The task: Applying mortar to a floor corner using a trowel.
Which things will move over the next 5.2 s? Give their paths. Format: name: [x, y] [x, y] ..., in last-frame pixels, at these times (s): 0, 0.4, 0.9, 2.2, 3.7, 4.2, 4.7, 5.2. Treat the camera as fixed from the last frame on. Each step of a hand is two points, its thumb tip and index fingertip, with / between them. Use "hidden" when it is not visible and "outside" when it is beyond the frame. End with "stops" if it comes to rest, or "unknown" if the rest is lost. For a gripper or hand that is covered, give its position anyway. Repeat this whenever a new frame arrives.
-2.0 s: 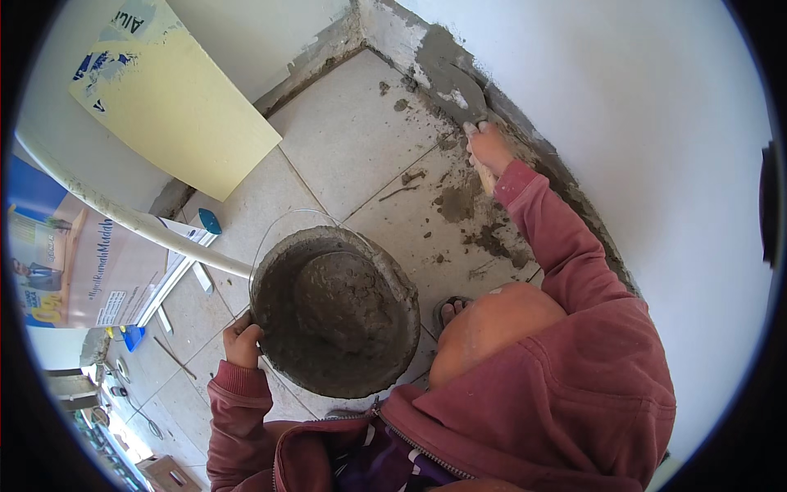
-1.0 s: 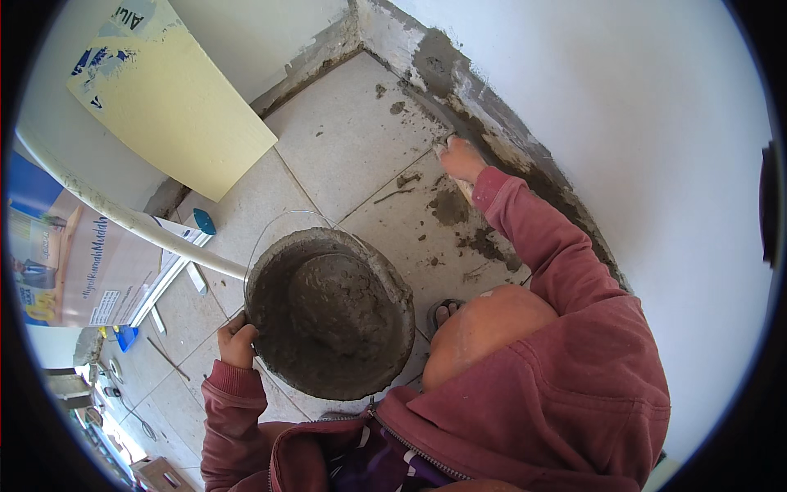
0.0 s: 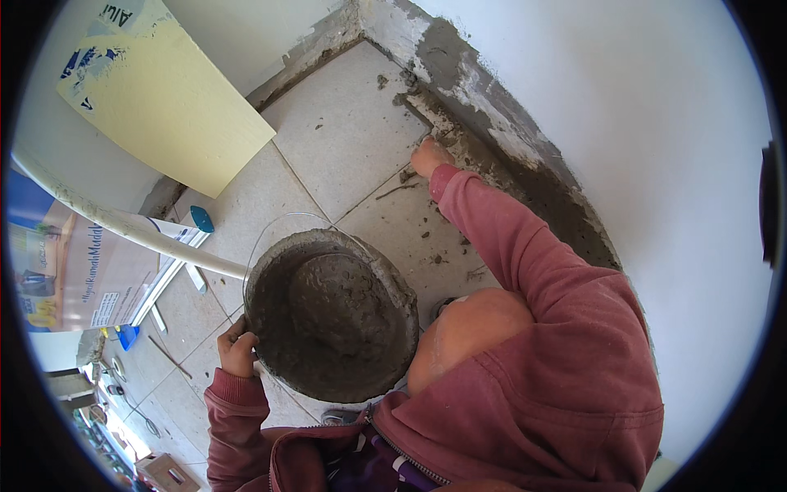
pointed trowel with wooden handle: [425, 124] [437, 116] [427, 100] [467, 142] [469, 98] [471, 103] [449, 90] [472, 98]
right hand: [417, 152]/[429, 148] [428, 138]/[430, 142] [419, 130]/[426, 126] [461, 169]/[470, 162] [470, 108]/[467, 117] [471, 115]/[471, 128] [446, 106]/[455, 104] [466, 112]/[469, 115]

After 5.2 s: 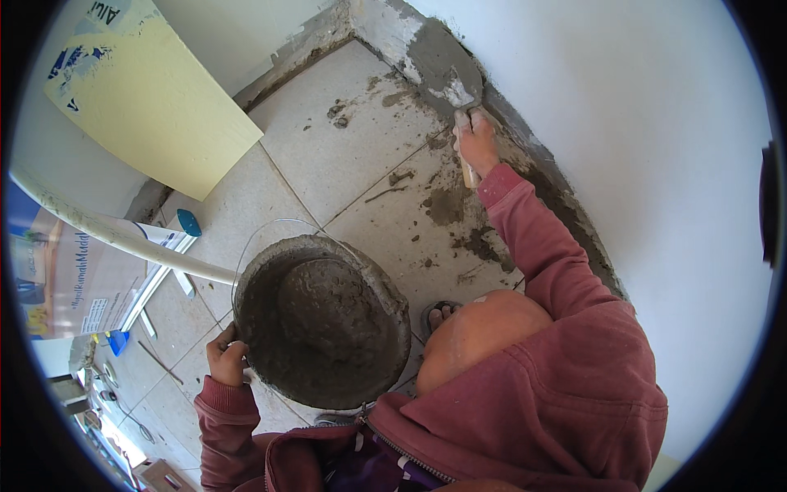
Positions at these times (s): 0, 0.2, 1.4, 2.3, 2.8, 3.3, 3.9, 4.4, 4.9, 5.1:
mortar-coated bucket with wire handle: [321, 322] [321, 323] [323, 320] [320, 321] [317, 330] [291, 289] [253, 191] [255, 203] [262, 202] [267, 204]
pointed trowel with wooden handle: [464, 101] [460, 114] [452, 111] [432, 154] [365, 165] [306, 167] [311, 125] [229, 170] [242, 138] [273, 180]
left hand: [241, 346]/[245, 322] [241, 346]/[247, 321] [244, 345]/[249, 322] [248, 317]/[261, 316] [255, 324]/[266, 330] [203, 306]/[214, 311] [194, 185]/[196, 187] [204, 188]/[199, 177] [206, 185]/[203, 189] [218, 188]/[211, 191]
right hand: [458, 115]/[460, 118] [453, 133]/[462, 133] [452, 124]/[459, 127] [443, 204]/[464, 185] [386, 221]/[387, 210] [325, 212]/[326, 205] [348, 127]/[351, 116] [250, 192]/[254, 188] [274, 146]/[274, 138] [302, 192]/[299, 184]

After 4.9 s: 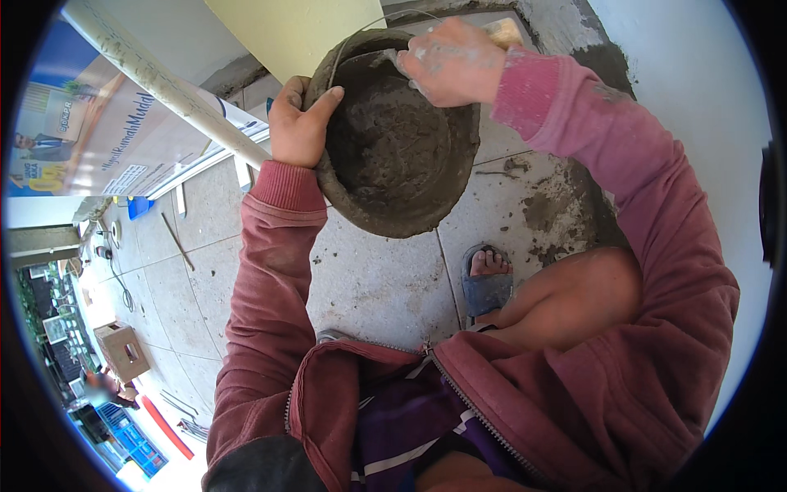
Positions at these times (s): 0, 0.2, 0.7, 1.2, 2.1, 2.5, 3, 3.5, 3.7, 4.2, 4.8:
mortar-coated bucket with wire handle: [393, 133] [397, 137] [385, 136] [401, 140] [366, 140] stops
pointed trowel with wooden handle: [393, 57] [403, 113] [416, 161] [412, 92] [364, 110] [359, 112] [446, 101] [379, 89] [396, 89] [398, 87] [413, 121]
left hand: [337, 89]/[327, 92] [349, 98]/[335, 97] [330, 98]/[323, 100] [354, 103]/[342, 102] [297, 110]/[296, 103] [302, 111]/[300, 104] [301, 100]/[300, 95] [310, 98]/[310, 93] [303, 102]/[303, 93] [302, 108]/[301, 96] [299, 110]/[300, 99]
right hand: [427, 82]/[429, 73] [429, 138]/[428, 128] [442, 183]/[447, 172] [438, 120]/[435, 110] [393, 109]/[399, 107] [406, 135]/[401, 130] [526, 116]/[477, 84] [427, 100]/[415, 88] [461, 93]/[452, 83] [434, 101]/[421, 80] [480, 133]/[455, 117]

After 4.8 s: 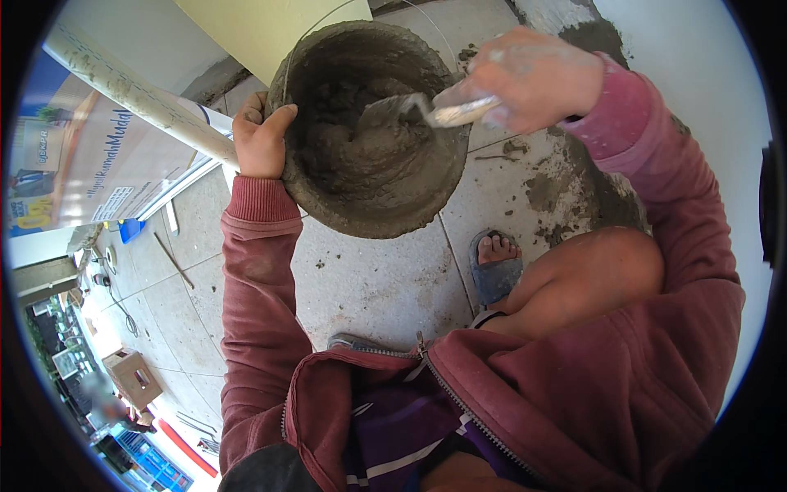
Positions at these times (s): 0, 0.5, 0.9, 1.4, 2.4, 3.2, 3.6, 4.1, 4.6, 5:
mortar-coated bucket with wire handle: [368, 129] [365, 130] [390, 128] [364, 135] [382, 122] [389, 122] [377, 124] [396, 121] [390, 120] [374, 121]
pointed trowel with wooden handle: [416, 108] [395, 96] [443, 45] [434, 136] [441, 130] [438, 163] [436, 78] [454, 114] [476, 136] [530, 79]
left hand: [290, 106]/[289, 95] [310, 107]/[303, 97] [353, 82]/[338, 69] [310, 117]/[300, 109] [319, 84]/[314, 87] [329, 83]/[322, 86] [314, 83]/[310, 83] [346, 76]/[332, 84] [326, 87]/[320, 88] [290, 100]/[289, 95]
right hand: [487, 117]/[460, 102] [439, 109]/[425, 98] [489, 60]/[452, 30] [468, 166]/[439, 142] [502, 152]/[480, 122] [479, 205]/[480, 196] [504, 129]/[487, 90] [490, 123]/[474, 114] [501, 168]/[499, 138] [519, 111]/[522, 110]

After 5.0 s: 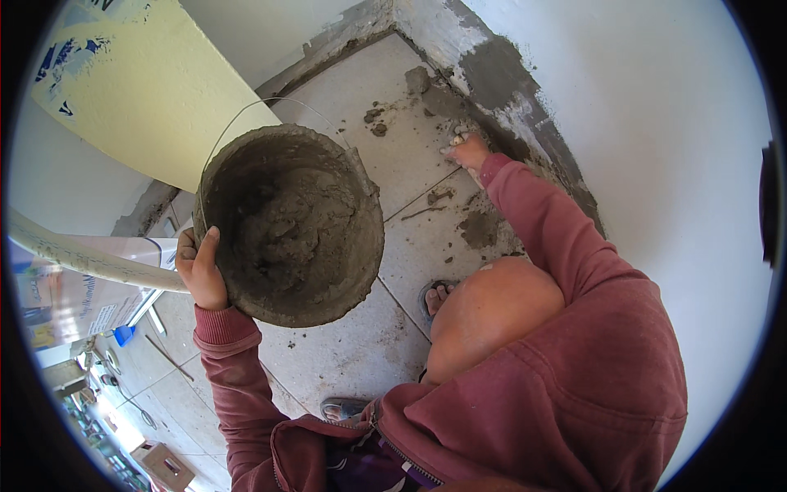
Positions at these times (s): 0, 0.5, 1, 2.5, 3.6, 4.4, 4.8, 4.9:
pointed trowel with wooden handle: [448, 114] [453, 107] [469, 123] [474, 118] [493, 135] [479, 157] [464, 156] [479, 158]
left hand: [212, 228]/[212, 221] [223, 225]/[221, 219] [224, 224]/[222, 217] [224, 225]/[223, 217] [229, 216]/[226, 213] stops
right hand: [443, 152]/[448, 148] [443, 128]/[450, 132] [456, 146]/[461, 152] [464, 147]/[470, 151] [485, 164]/[490, 166] [474, 185]/[480, 187] [461, 188]/[469, 187] [474, 193]/[481, 192]

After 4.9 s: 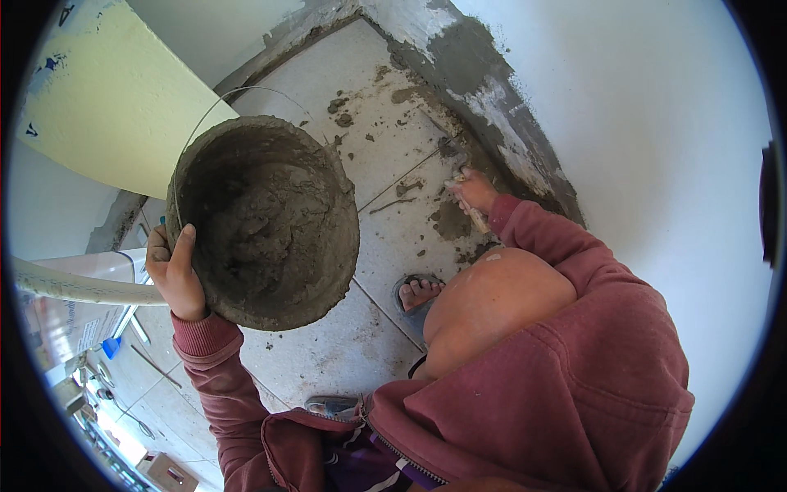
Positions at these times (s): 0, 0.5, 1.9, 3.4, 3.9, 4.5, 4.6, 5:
pointed trowel with wooden handle: [449, 145] [447, 115] [429, 99] [413, 90] [400, 84] [436, 116] [441, 108] [425, 106]
right hand: [445, 182]/[453, 180] [428, 137]/[436, 136] [419, 127]/[425, 120] [399, 123]/[398, 128] [383, 110]/[388, 112] [430, 144]/[438, 142] [434, 140]/[438, 141] [437, 156]/[445, 150]

